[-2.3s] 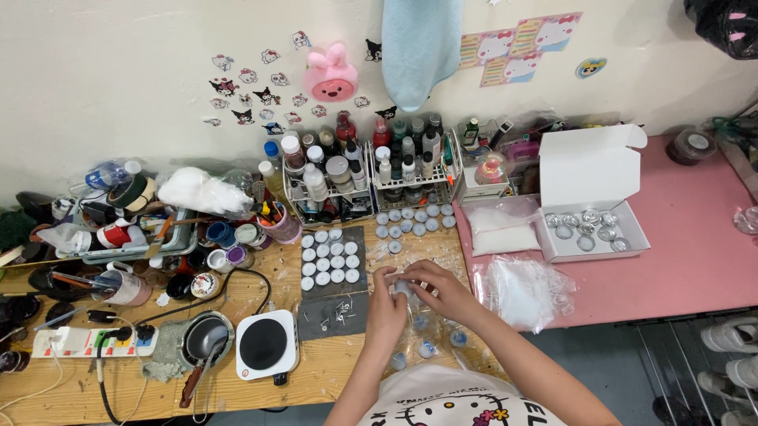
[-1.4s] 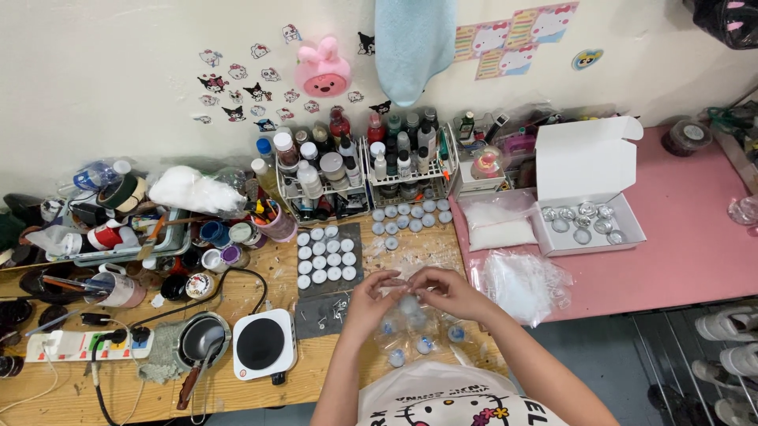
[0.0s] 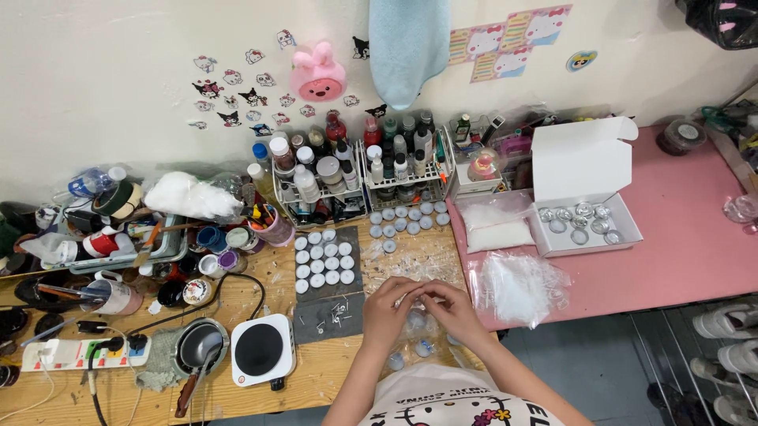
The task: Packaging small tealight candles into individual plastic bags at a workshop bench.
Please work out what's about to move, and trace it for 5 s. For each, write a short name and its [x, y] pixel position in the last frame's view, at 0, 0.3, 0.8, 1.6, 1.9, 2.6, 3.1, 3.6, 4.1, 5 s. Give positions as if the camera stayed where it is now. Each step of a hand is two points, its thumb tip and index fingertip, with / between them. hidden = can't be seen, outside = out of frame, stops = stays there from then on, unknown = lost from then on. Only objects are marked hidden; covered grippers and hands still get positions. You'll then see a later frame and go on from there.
left hand: [419, 293]/[420, 284] [415, 291]/[415, 285] [420, 294]/[419, 284] [421, 294]/[417, 278] [417, 292]/[419, 284] [419, 292]/[417, 280] [418, 292]/[419, 281] [416, 286]/[415, 283] [414, 285]/[412, 278] [391, 272]/[394, 271]

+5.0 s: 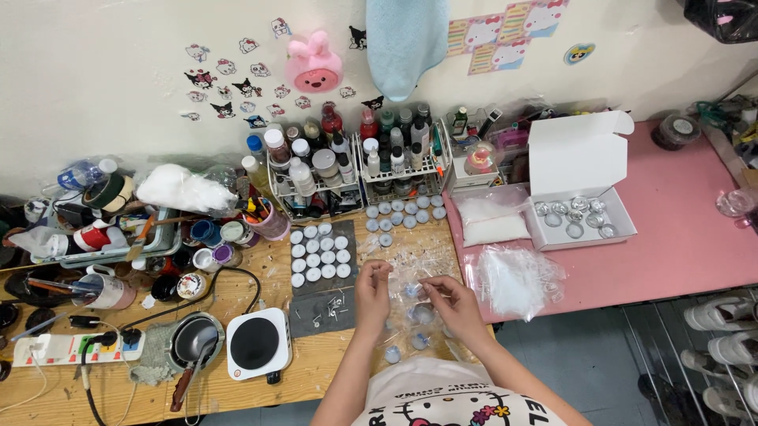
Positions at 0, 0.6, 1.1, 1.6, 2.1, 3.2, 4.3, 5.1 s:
pale blue tealight candle: [423, 315] [424, 311] [422, 311] [421, 308] [418, 308] [455, 350] [449, 334] [449, 334]
small clear plastic bag: [419, 306] [420, 301] [420, 300] [421, 303] [418, 305] [454, 350] [449, 334] [449, 334]
left hand: [389, 267]/[391, 267] [380, 271]/[377, 262] [406, 281]/[410, 268] [403, 281]/[413, 281] [415, 292]/[413, 287] [434, 353]/[432, 356] [421, 343]/[421, 341] [474, 308]/[462, 306]
right hand: [428, 291]/[422, 285] [435, 282]/[433, 274] [441, 281]/[430, 273] [446, 283]/[430, 276] [431, 286]/[429, 269] [463, 345]/[463, 337] [453, 324]/[461, 315] [476, 315]/[487, 294]

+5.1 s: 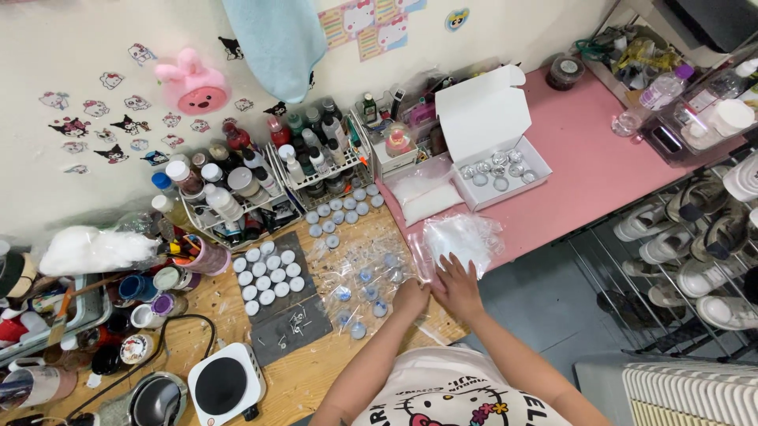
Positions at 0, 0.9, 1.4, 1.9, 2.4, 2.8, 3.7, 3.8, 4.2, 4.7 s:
small clear plastic bag: [426, 267] [415, 298] [391, 297] [371, 285] [370, 289] [365, 289] [361, 292] [359, 293] [345, 301] [347, 298]
left hand: [430, 284]/[419, 286] [411, 302]/[406, 304] [383, 311]/[377, 312] [367, 285]/[372, 279] [366, 290]/[367, 286] [356, 292]/[349, 283] [274, 310]/[274, 321] [274, 313]/[271, 322] [337, 295]/[344, 290] [337, 291]/[340, 286]
right hand: [432, 290]/[437, 267] [432, 267]/[428, 266] [395, 277]/[390, 270] [382, 269]/[379, 260] [382, 272]/[378, 264] [381, 273]/[378, 268] [365, 277]/[361, 274] [365, 276]/[361, 274] [347, 292]/[343, 286] [347, 296]/[339, 272]

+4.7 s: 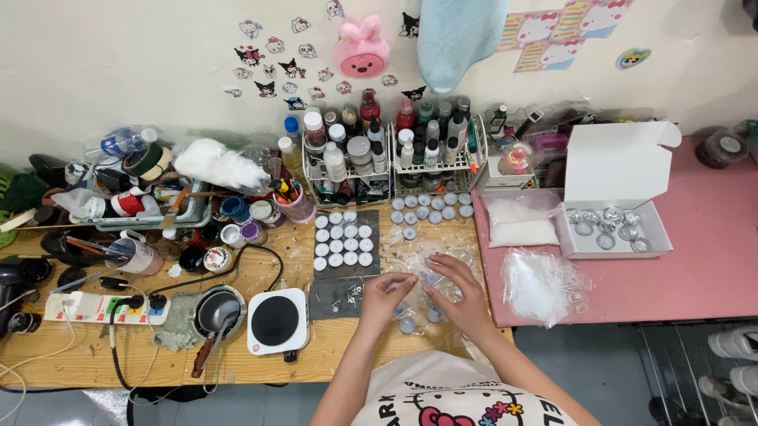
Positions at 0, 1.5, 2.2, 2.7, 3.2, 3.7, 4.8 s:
small clear plastic bag: [423, 292] [416, 302] [411, 296] [414, 299] [415, 308] [421, 298] [404, 270]
left hand: [412, 282]/[415, 277] [409, 287]/[412, 281] [408, 276]/[396, 263] [413, 289]/[407, 275] [410, 294]/[404, 284] [415, 288]/[420, 284] [397, 266]/[398, 260]
right hand: [427, 291]/[429, 266] [421, 286]/[418, 279] [419, 276]/[418, 272] [423, 295]/[419, 287] [420, 292]/[422, 286] [429, 280]/[427, 280] [419, 223]/[428, 205]

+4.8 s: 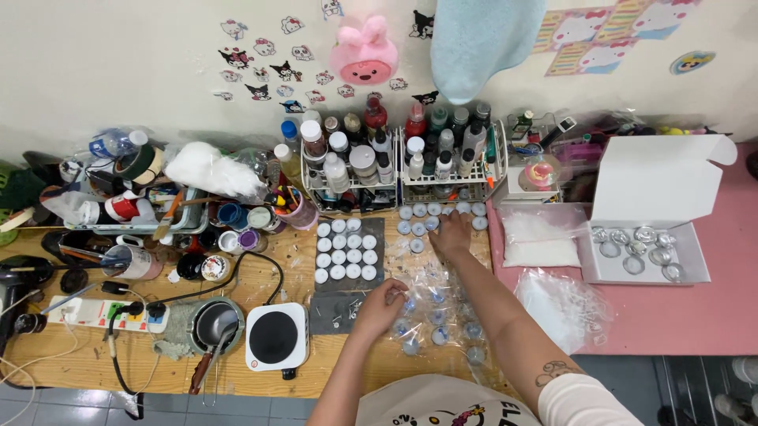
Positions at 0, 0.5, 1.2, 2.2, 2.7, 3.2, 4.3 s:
small clear plastic bag: [410, 302] [409, 301] [424, 336] [432, 346] [434, 347] [434, 345] [435, 358]
pale blue tealight candle: [432, 222] [423, 231] [423, 315] [433, 322] [436, 334] [436, 334] [439, 351]
left hand: [403, 298]/[404, 289] [400, 295]/[403, 288] [421, 326]/[414, 303] [423, 332]/[418, 311] [422, 328]/[424, 313] [418, 325]/[420, 314] [435, 346]/[426, 334]
right hand: [429, 236]/[440, 216] [419, 244]/[429, 221] [439, 330]/[412, 304] [441, 342]/[427, 316] [453, 346]/[425, 326] [451, 344]/[432, 327] [445, 370]/[447, 340]

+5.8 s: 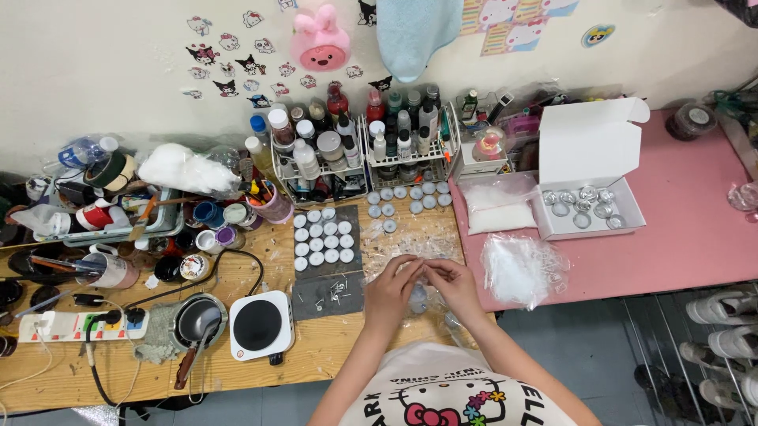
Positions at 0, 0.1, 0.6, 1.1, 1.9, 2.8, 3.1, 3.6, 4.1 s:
left hand: [417, 276]/[419, 261] [415, 275]/[420, 262] [411, 274]/[412, 268] [414, 277]/[416, 271] [414, 269]/[413, 264] stops
right hand: [429, 270]/[423, 262] [425, 275]/[421, 268] [416, 288]/[412, 281] [422, 284]/[414, 276] [424, 278]/[419, 270] stops

